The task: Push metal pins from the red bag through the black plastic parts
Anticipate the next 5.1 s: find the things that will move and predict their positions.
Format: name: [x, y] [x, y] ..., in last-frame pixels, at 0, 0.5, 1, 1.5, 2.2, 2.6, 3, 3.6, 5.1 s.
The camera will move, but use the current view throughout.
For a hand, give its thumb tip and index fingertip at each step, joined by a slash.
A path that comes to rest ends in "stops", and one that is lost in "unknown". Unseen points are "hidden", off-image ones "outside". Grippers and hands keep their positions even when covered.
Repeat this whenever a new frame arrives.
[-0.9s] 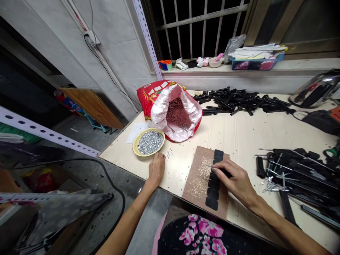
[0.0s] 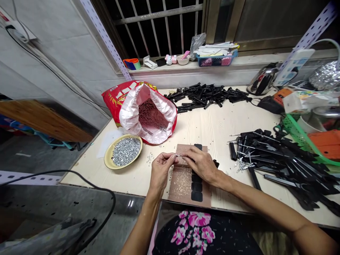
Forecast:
black plastic part with metal pin: [198, 159] [202, 158] [204, 160] [221, 160] [228, 166] [229, 161] [228, 165] [230, 169] hidden
left hand: [176, 157]/[174, 156] [181, 157]/[180, 155] [184, 157]/[183, 155] [192, 159]/[192, 153] [188, 158]/[190, 151] [187, 157]/[189, 151] [187, 157]/[189, 151] [187, 157]/[189, 152] [183, 159]/[185, 153]
right hand: [185, 158]/[181, 156] [189, 158]/[189, 158] [192, 159]/[190, 158] [206, 154]/[204, 154] [206, 165]/[207, 170] [205, 163]/[206, 168] [205, 167]/[205, 168] [208, 171]/[206, 171] [203, 113]/[204, 117]

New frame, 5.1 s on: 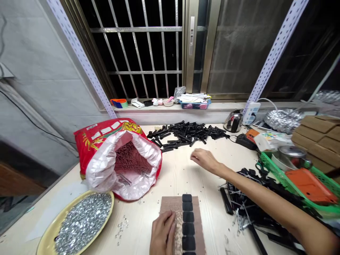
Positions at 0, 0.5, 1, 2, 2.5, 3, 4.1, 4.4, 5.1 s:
bunch of black plastic parts: hidden hidden [166, 149] [166, 180] [171, 173] [168, 172] [163, 178] [140, 200] [121, 222]
left hand: [173, 228]/[176, 214] [173, 229]/[177, 216] [169, 204]/[173, 195] [171, 170]/[177, 174] [177, 168]/[177, 166] [175, 170]/[176, 168] [173, 178]/[169, 173] [154, 198]/[149, 192] [136, 217]/[133, 211]
right hand: [192, 157]/[193, 160] [166, 156]/[168, 156] [170, 151]/[169, 150] [174, 152]/[169, 141] [184, 162]/[178, 155] [174, 140]/[169, 136] [173, 170]/[173, 172] [154, 185]/[150, 189] [136, 175]/[135, 174]

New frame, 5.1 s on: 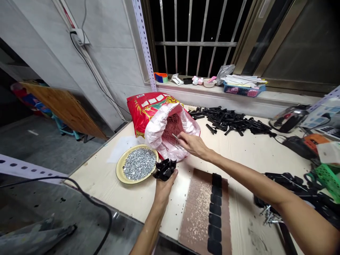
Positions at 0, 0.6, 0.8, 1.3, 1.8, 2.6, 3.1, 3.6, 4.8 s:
thin metal pin: [176, 137] [189, 150] [183, 159] hidden hidden hidden hidden hidden hidden
right hand: [179, 141]/[177, 140] [189, 148]/[186, 148] [188, 159]/[185, 159] [176, 153]/[170, 144] [178, 151]/[177, 149] [180, 149]/[182, 134] [178, 145]/[175, 141] [178, 146]/[177, 145] unknown

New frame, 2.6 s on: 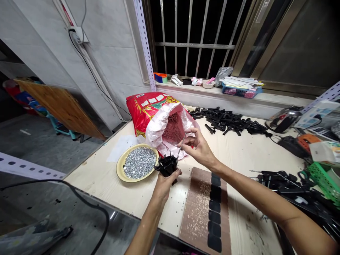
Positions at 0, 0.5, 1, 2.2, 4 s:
left hand: [181, 170]/[178, 167] [181, 171]/[177, 165] [175, 170]/[170, 163] [174, 172]/[172, 167] [173, 168]/[170, 166]
right hand: [181, 147]/[184, 133] [179, 143]/[176, 140] [178, 146]/[177, 145] unknown

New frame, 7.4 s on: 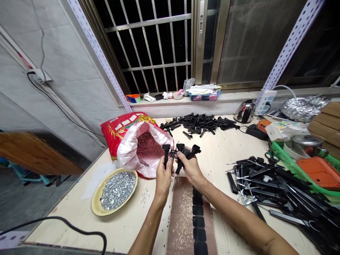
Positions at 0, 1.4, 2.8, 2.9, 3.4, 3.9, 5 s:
bunch of black plastic parts: [180, 155] [189, 149] [194, 167] [195, 164] stops
black plastic part with metal pin: hidden hidden hidden [202, 162] [208, 179] [200, 178] [201, 179]
left hand: [174, 159]/[174, 156] [193, 156]/[190, 154] [212, 179]/[216, 176] [201, 184]/[209, 177] [167, 177]/[168, 176] [167, 175]/[169, 175] [178, 177]/[179, 176]
right hand: [179, 153]/[180, 149] [191, 140]/[186, 147] unknown

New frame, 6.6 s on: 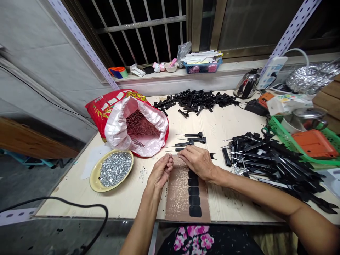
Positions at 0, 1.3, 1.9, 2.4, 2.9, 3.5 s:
black plastic part with metal pin: [197, 156] [196, 158] [198, 161] [218, 171] [224, 178] [224, 180]
left hand: [171, 154]/[171, 156] [176, 156]/[175, 158] [178, 160]/[175, 164] [192, 166]/[193, 168] [187, 172]/[187, 161] [186, 171]/[185, 161]
right hand: [181, 156]/[181, 156] [182, 159]/[180, 157] [185, 161]/[184, 160] [202, 167]/[200, 167] [205, 173]/[206, 175] [205, 178]/[207, 182]

